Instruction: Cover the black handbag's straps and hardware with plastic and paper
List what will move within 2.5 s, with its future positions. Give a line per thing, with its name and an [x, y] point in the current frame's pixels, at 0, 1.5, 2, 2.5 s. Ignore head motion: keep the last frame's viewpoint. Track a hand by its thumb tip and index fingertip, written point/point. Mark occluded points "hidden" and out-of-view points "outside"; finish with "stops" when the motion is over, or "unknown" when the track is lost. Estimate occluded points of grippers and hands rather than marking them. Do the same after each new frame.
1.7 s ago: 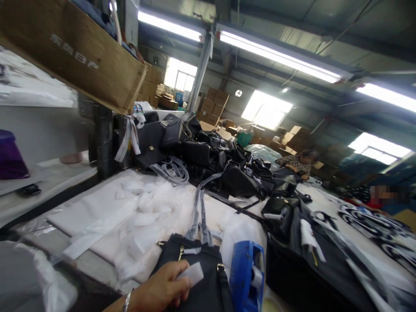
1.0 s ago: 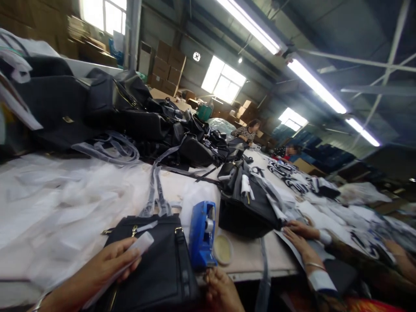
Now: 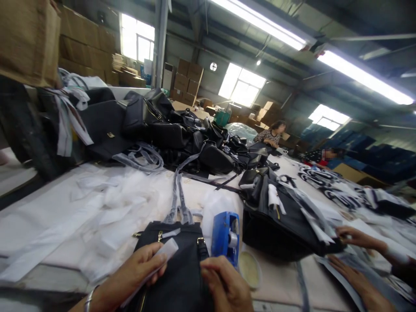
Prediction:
rolled white paper wrap: [164, 253] [154, 250] [156, 248] [159, 246]
black handbag with gold hardware: [176, 269] [165, 259] [173, 266] [180, 272]
left hand: [172, 253]/[169, 264] [161, 244]/[166, 255] unknown

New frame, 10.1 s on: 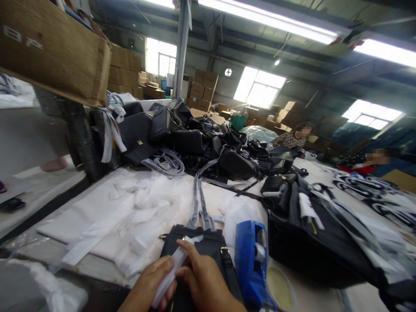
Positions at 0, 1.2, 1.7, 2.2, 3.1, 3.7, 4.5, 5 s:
rolled white paper wrap: [170, 271] [170, 264] [166, 248] stops
white paper sheet: hidden hidden [245, 214] [239, 208] [237, 200] [239, 189] [196, 252] [210, 257]
black handbag with gold hardware: [195, 269] [200, 270] [215, 234] [215, 234] [215, 234] [215, 234] [207, 278] [205, 267]
left hand: [177, 256]/[178, 276] [182, 262]/[169, 268] unknown
right hand: [185, 273]/[177, 244] [225, 277]/[224, 257] [269, 216]/[265, 218] [237, 194]/[238, 191] [235, 188]/[234, 187] [253, 183]/[251, 182] [224, 266]/[224, 240] [238, 245]/[235, 248]

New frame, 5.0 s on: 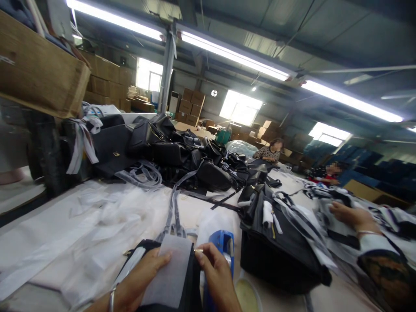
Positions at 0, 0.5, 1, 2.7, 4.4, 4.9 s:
white paper sheet: [169, 270] [187, 286] [199, 279] [209, 276] [224, 268] [219, 272]
black handbag with gold hardware: [159, 279] [151, 292] [162, 284] [161, 278] hidden [178, 279]
left hand: [178, 252]/[183, 253] [196, 264]/[204, 256] [204, 271]/[212, 259] [213, 268]/[212, 252] unknown
right hand: [197, 253]/[196, 258] [207, 255]/[204, 256] [211, 253]/[210, 254] [217, 264]/[210, 254] [236, 287]/[220, 257] [224, 267]/[218, 263]

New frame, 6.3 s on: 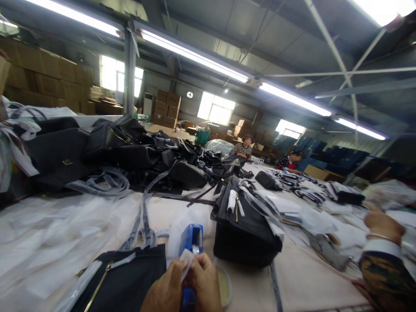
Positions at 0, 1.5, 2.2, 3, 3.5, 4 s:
white paper sheet: [186, 262] [174, 262] [172, 261] [175, 260] [169, 261] [177, 265]
black handbag with gold hardware: [124, 282] [109, 295] [102, 297] [107, 291] [96, 305] [110, 289]
piece of clear tape: hidden [196, 277] [194, 306] outside outside [187, 278]
right hand: [189, 255]/[191, 267] [196, 281]/[195, 293] [197, 311]/outside unknown

